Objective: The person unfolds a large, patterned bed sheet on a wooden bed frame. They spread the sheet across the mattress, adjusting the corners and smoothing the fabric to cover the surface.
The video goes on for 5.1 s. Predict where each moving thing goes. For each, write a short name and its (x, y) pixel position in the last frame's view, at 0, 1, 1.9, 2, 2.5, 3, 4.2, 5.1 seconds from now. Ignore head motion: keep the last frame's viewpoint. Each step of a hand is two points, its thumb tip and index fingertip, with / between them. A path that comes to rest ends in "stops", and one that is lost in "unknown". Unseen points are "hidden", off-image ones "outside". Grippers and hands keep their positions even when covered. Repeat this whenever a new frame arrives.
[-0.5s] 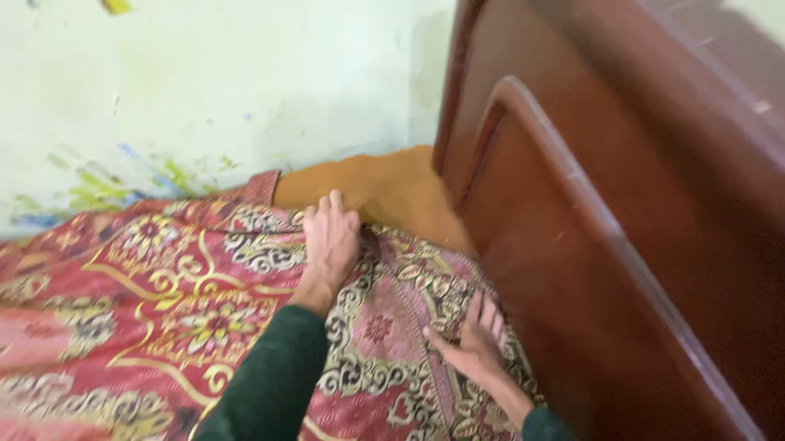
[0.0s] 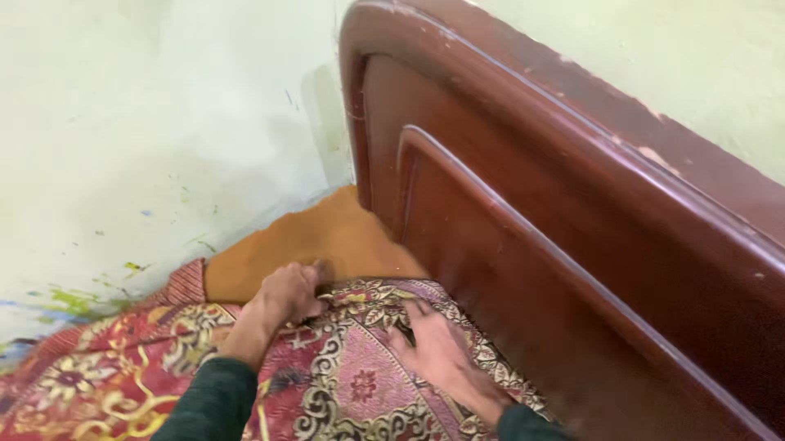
red and gold patterned bed sheet: (288, 367) (316, 305) (325, 317) (326, 318) (346, 306) (353, 304) (353, 311) (355, 320)
left hand: (320, 305)/(319, 278) (346, 194)/(343, 169) (387, 227)/(381, 207) (386, 222)/(384, 210) (372, 231)/(372, 206) (368, 218)/(360, 209) (361, 199)/(354, 198) (402, 222)/(395, 201)
right hand: (395, 335)/(413, 304) (392, 329)/(419, 282) (386, 285)/(428, 266) (385, 285)/(432, 269) (399, 277)/(443, 268) (376, 299)/(408, 258) (354, 277)/(400, 238) (396, 283)/(442, 257)

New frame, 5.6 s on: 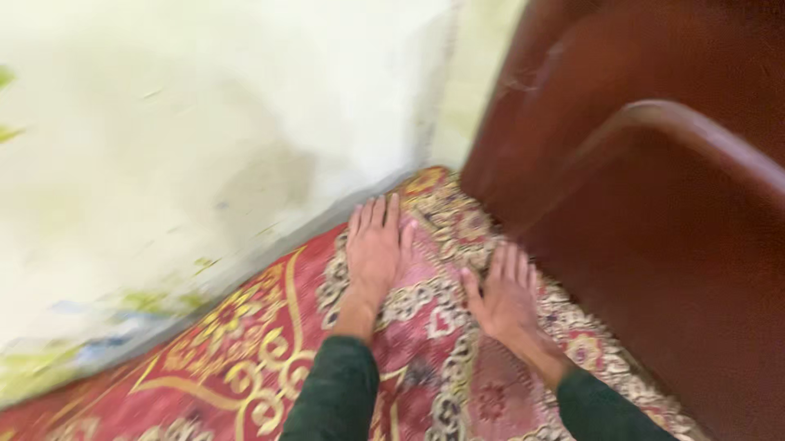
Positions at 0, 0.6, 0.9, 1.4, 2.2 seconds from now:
red and gold patterned bed sheet: (356, 349) (326, 394) (326, 385) (329, 386) outside
left hand: (415, 223)/(397, 189) (239, 313)/(221, 312) (214, 300)/(202, 275) (163, 359)/(132, 335) outside
right hand: (458, 271)/(497, 241) (357, 282)/(366, 216) (352, 280)/(357, 214) (383, 248)/(387, 193) (133, 347)/(145, 323)

